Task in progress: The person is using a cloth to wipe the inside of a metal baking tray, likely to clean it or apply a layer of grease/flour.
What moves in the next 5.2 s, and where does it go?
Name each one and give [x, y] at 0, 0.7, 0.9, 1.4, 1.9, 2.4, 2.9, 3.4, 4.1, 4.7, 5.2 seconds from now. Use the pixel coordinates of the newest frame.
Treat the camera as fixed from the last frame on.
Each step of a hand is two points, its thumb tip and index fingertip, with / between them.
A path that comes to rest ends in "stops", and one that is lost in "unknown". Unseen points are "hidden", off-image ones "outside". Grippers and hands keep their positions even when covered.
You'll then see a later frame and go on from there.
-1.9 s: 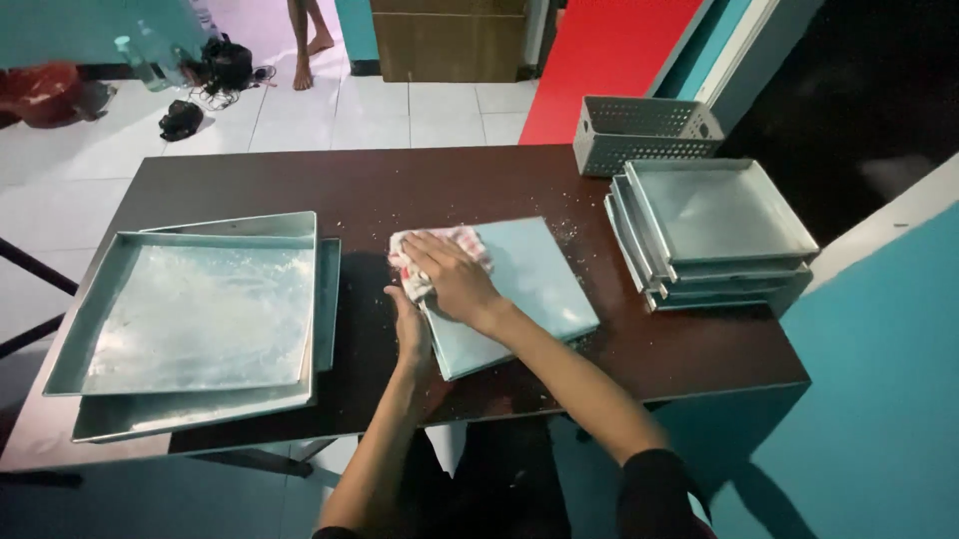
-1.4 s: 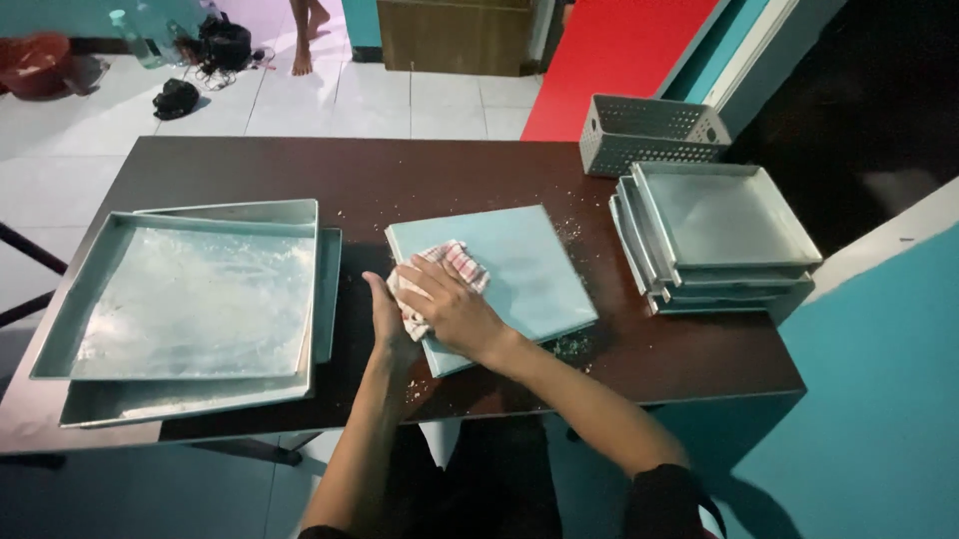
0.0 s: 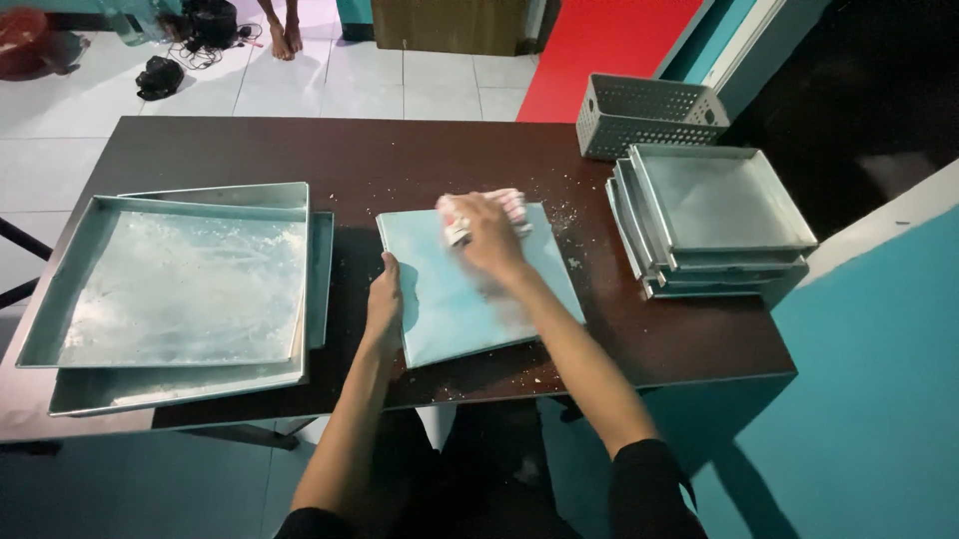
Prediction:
square metal baking tray: [477, 281] [452, 254] [464, 251] [452, 256] [469, 253] [463, 257] [453, 249] [460, 253] [447, 254] [481, 286] [454, 283]
red and white checked cloth: [481, 216] [537, 267] [485, 301] [541, 258] [454, 334] [545, 278] [511, 293] [455, 336] [530, 232] [460, 209] [504, 204]
left hand: [384, 249]/[412, 281] [358, 248]/[390, 263] [374, 250]/[400, 259] [367, 252]/[385, 265] [380, 256]/[395, 272] [377, 249]/[392, 270] [365, 253]/[386, 269] [379, 257]/[400, 272] [366, 258]/[391, 280] [412, 263]/[418, 293] [372, 254]/[396, 288]
right hand: [474, 235]/[447, 204] [529, 295]/[522, 252] [451, 328]/[445, 281] [531, 271]/[537, 238] [441, 350]/[425, 322] [522, 290]/[539, 256] [481, 304]/[492, 270] [448, 341]/[434, 315] [524, 243]/[531, 208] [441, 234]/[434, 205] [495, 229]/[482, 186]

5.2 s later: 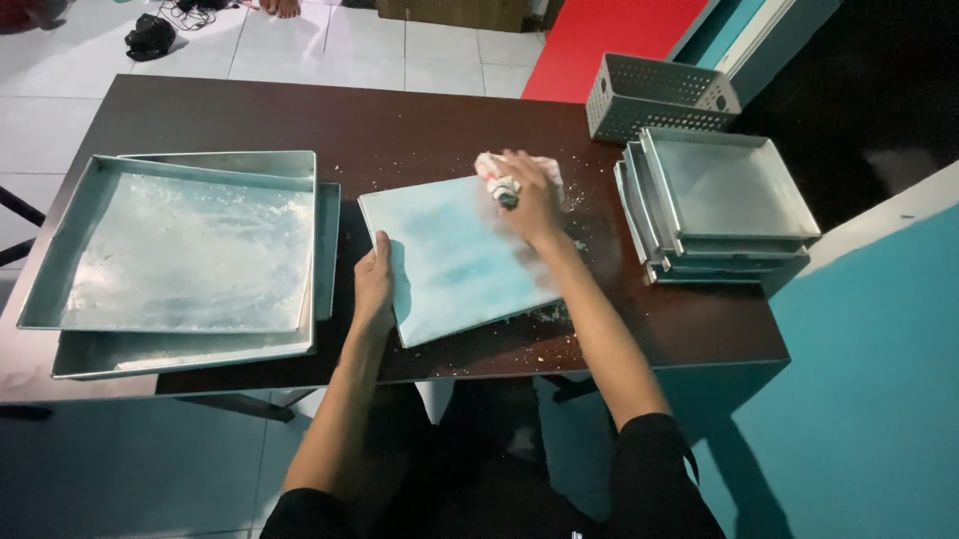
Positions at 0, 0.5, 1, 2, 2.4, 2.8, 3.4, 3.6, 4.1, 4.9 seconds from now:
square metal baking tray: [465, 255] [460, 227] [464, 230] [466, 220] [469, 226] [468, 229] [461, 229] [474, 244] [512, 251] [492, 254]
red and white checked cloth: [515, 178] [451, 292] [541, 246] [493, 273] [526, 248] [486, 283] [534, 211] [522, 171] [432, 195] [437, 191]
left hand: [384, 221]/[406, 257] [367, 232]/[398, 256] [374, 224]/[408, 245] [387, 224]/[410, 248] [390, 221]/[408, 249] [390, 231]/[411, 253] [387, 231]/[413, 255] [396, 234]/[415, 268] [432, 248]/[436, 277] [405, 238]/[423, 272]
right hand: [505, 203]/[494, 159] [435, 310]/[417, 290] [524, 278]/[527, 227] [469, 283]/[472, 250] [506, 260]/[509, 230] [466, 309]/[460, 267] [533, 230]/[536, 192] [523, 194]/[521, 156] [417, 228]/[400, 194] [405, 212]/[401, 187]

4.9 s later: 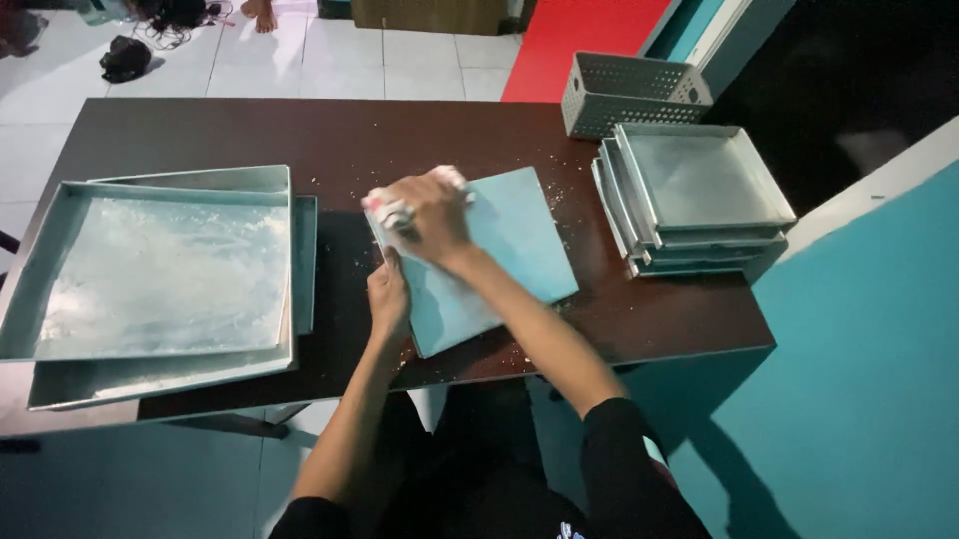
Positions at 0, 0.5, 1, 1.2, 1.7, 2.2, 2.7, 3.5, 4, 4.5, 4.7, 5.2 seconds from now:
square metal baking tray: [474, 259] [451, 255] [446, 235] [440, 241] [430, 229] [431, 227] [433, 231] [436, 222] [437, 222] [443, 226] [461, 240] [486, 251]
red and white checked cloth: [415, 199] [479, 176] [441, 284] [494, 241] [454, 290] [469, 285] [521, 207] [491, 253] [496, 251] [516, 174] [504, 151] [404, 219]
left hand: [386, 249]/[406, 281] [342, 246]/[390, 275] [354, 234]/[393, 257] [341, 246]/[390, 262] [330, 245]/[374, 259] [340, 239]/[391, 256] [348, 247]/[391, 266] [355, 241]/[394, 258] [347, 245]/[384, 263] [345, 254]/[395, 274] [348, 259]/[402, 281] [406, 254]/[422, 282]
right hand: [383, 222]/[379, 197] [469, 203]/[465, 154] [427, 290]/[402, 274] [477, 263]/[470, 221] [430, 303]/[420, 274] [443, 300]/[448, 258] [504, 206]/[528, 181] [470, 264]/[476, 234] [478, 259]/[477, 227] [495, 184]/[510, 153] [476, 157]/[496, 132] [366, 265]/[362, 210]

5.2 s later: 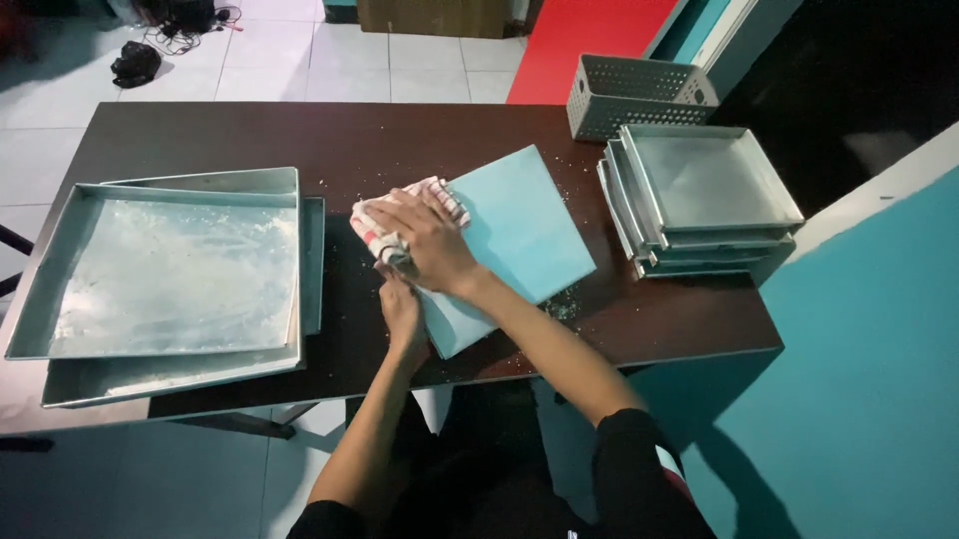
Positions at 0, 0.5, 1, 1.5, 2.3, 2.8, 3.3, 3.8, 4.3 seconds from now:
square metal baking tray: [487, 250] [463, 264] [442, 247] [449, 239] [446, 230] [434, 214] [433, 230] [445, 220] [474, 248]
red and white checked cloth: [406, 219] [510, 174] [516, 211] [524, 247] [524, 234] [472, 281] [492, 247] [463, 286] [410, 255]
left hand: [407, 253]/[423, 281] [359, 259]/[408, 287] [332, 253]/[386, 275] [352, 247]/[403, 265] [355, 243]/[397, 261] [345, 247]/[390, 261] [346, 250]/[393, 262] [351, 253]/[408, 265] [359, 266]/[403, 273]
right hand: [368, 265]/[364, 210] [494, 165]/[504, 156] [499, 228]/[515, 191] [502, 275]/[509, 231] [505, 248]/[510, 215] [451, 334]/[448, 268] [482, 274]/[475, 233] [448, 299]/[431, 278] [395, 287]/[379, 247]

